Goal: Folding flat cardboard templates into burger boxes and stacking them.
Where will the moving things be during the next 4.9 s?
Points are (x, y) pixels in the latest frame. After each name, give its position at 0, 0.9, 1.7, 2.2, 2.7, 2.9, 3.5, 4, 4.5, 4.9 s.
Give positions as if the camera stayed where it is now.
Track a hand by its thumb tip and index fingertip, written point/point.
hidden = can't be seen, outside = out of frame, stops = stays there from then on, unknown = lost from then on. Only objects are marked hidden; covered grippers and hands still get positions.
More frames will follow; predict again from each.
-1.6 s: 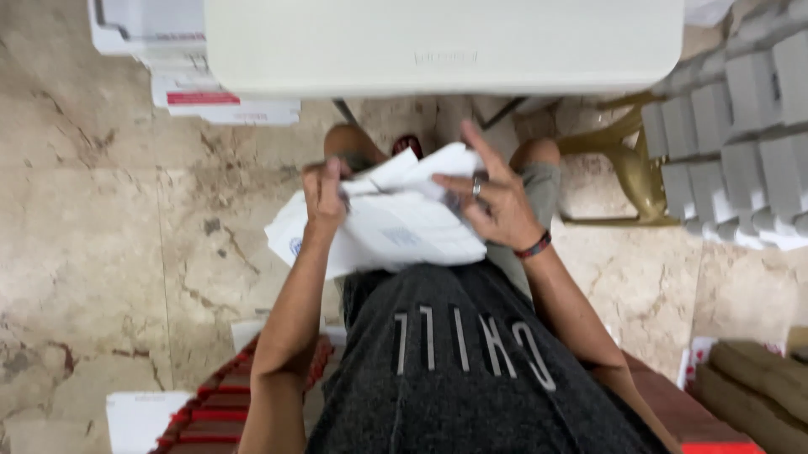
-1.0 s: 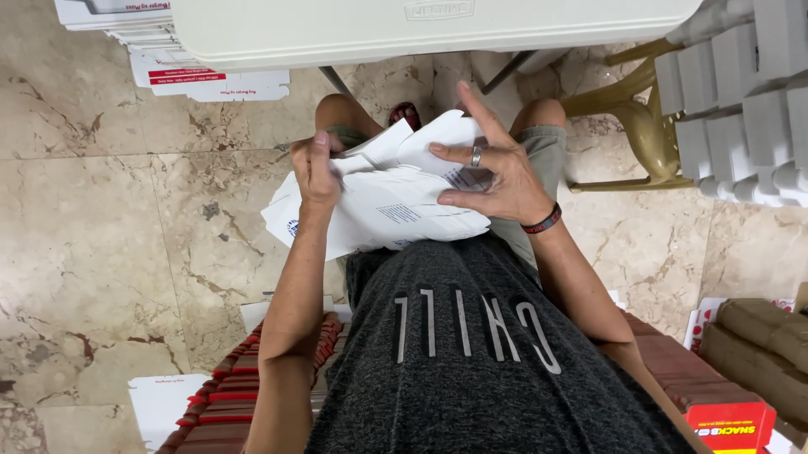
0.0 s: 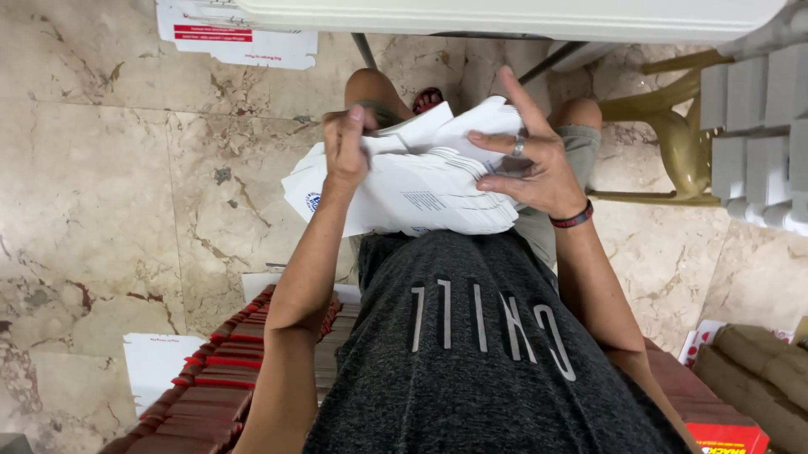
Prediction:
bundle of white burger box templates: (407, 179) (408, 177) (423, 168) (423, 167) (420, 163) (416, 164) (409, 169) (399, 170) (402, 155) (455, 158)
left hand: (357, 112)/(379, 135) (346, 107)/(363, 143) (304, 79)/(330, 127) (321, 88)/(335, 139) (322, 89)/(337, 138) (318, 91)/(335, 140) (317, 89)/(343, 136) (322, 89)/(350, 133) (356, 57)/(365, 113) (447, 50)/(431, 108)
right hand: (476, 186)/(474, 138) (468, 156)/(466, 127) (470, 131)/(448, 129) (444, 180)/(446, 132) (445, 179)/(445, 130) (443, 178)/(441, 131) (444, 162)/(441, 133) (449, 139)/(433, 131) (458, 152)/(455, 103) (533, 164)/(537, 121)

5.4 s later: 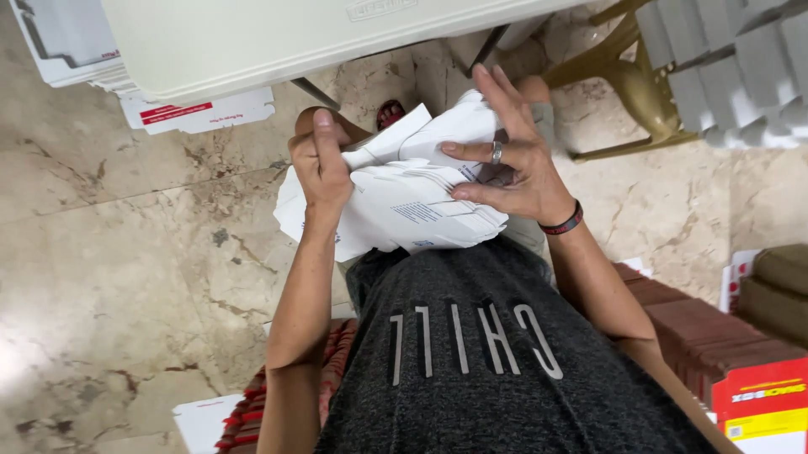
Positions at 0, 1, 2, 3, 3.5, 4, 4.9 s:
bundle of white burger box templates: (398, 189) (393, 185) (397, 191) (393, 191) (396, 193) (397, 192) (380, 192)
left hand: (325, 119)/(346, 163) (300, 135)/(333, 172) (297, 145)/(332, 179) (304, 135)/(331, 173) (305, 138)/(336, 174) (309, 137)/(340, 173) (315, 132)/(346, 169)
right hand: (452, 192)/(446, 147) (436, 208)/(426, 158) (439, 219)/(424, 168) (444, 196)/(416, 173) (435, 221)/(418, 177) (436, 219)/(419, 179) (427, 226)/(418, 174)

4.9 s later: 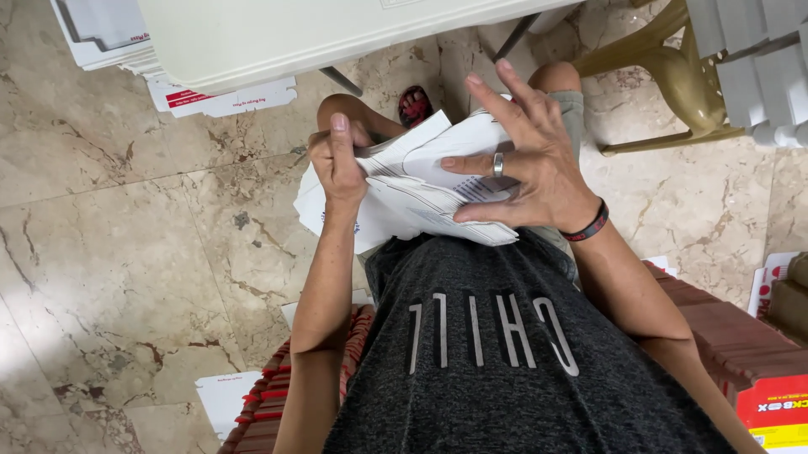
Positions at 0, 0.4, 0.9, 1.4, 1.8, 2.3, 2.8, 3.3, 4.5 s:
right hand: (451, 220)/(444, 166) (454, 215)/(444, 167) (453, 214)/(442, 170) (456, 185)/(429, 170) (444, 218)/(433, 172) (444, 212)/(433, 174) (452, 209)/(424, 173) (440, 227)/(428, 182) (434, 231)/(418, 180)

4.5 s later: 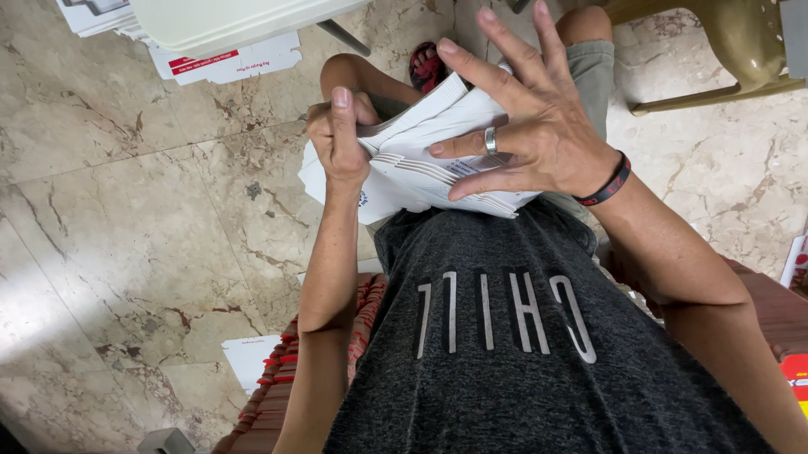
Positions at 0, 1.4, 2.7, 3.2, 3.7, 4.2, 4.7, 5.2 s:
bundle of white burger box templates: (414, 154) outside outside outside stops
right hand: (440, 202)/(421, 147) outside outside outside outside outside outside outside

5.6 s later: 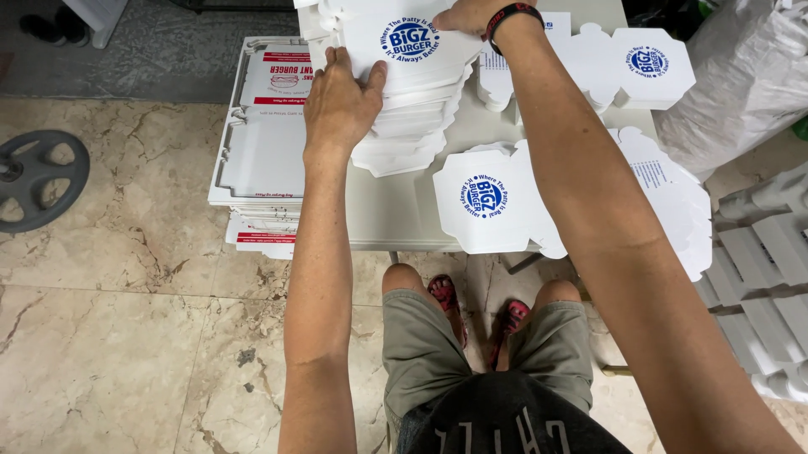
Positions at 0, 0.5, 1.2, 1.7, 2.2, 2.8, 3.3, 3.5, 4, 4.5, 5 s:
bundle of white burger box templates: (401, 25) outside (390, 121) (419, 136) (521, 150) (518, 154) (607, 278) (550, 355) (473, 349) (491, 370) (484, 368)
left hand: (379, 64)/(341, 53) (334, 48)/(287, 46) (303, 215)/(294, 190) (307, 230)/(277, 200) (395, 193)/(348, 149) (393, 202)/(345, 169) (447, 282)/(452, 240) (416, 300)/(431, 264) (365, 336)/(363, 321) (486, 287)/(467, 303) (463, 292)/(447, 316)
right hand: (429, 23)/(462, 19) outside (512, 38)/(532, 10) (551, 80)/(549, 61) (652, 141)/(683, 96) (648, 133)/(657, 112) (745, 206)/outside (688, 272)/(662, 224) (482, 298)/(522, 294) (476, 333)/(498, 318) (470, 334)/(492, 322)

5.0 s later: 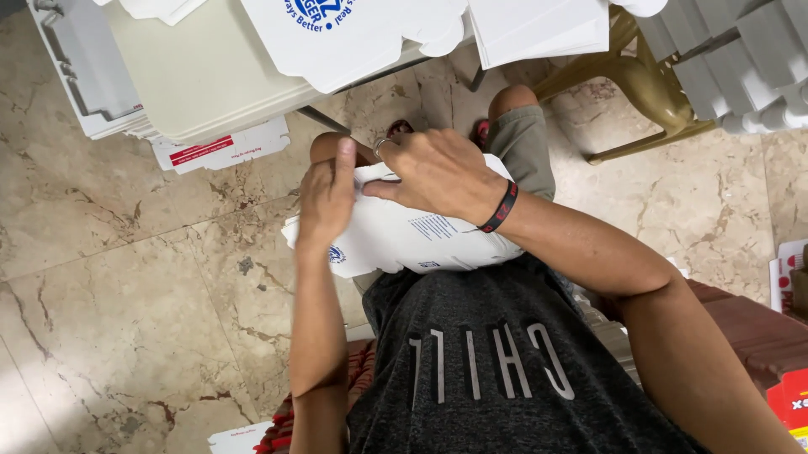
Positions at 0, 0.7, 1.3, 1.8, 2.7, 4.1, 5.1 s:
left hand: (349, 148)/(361, 178) (310, 145)/(347, 192) (283, 165)/(333, 205) (285, 165)/(335, 204) (282, 164)/(329, 203) (287, 157)/(335, 196) (287, 168)/(335, 206)
right hand: (365, 196)/(396, 171) (438, 165)/(414, 130) (440, 228)/(426, 216) (442, 225)/(428, 214) (439, 191)/(436, 187) (434, 223)/(414, 209) (435, 231)/(409, 195)

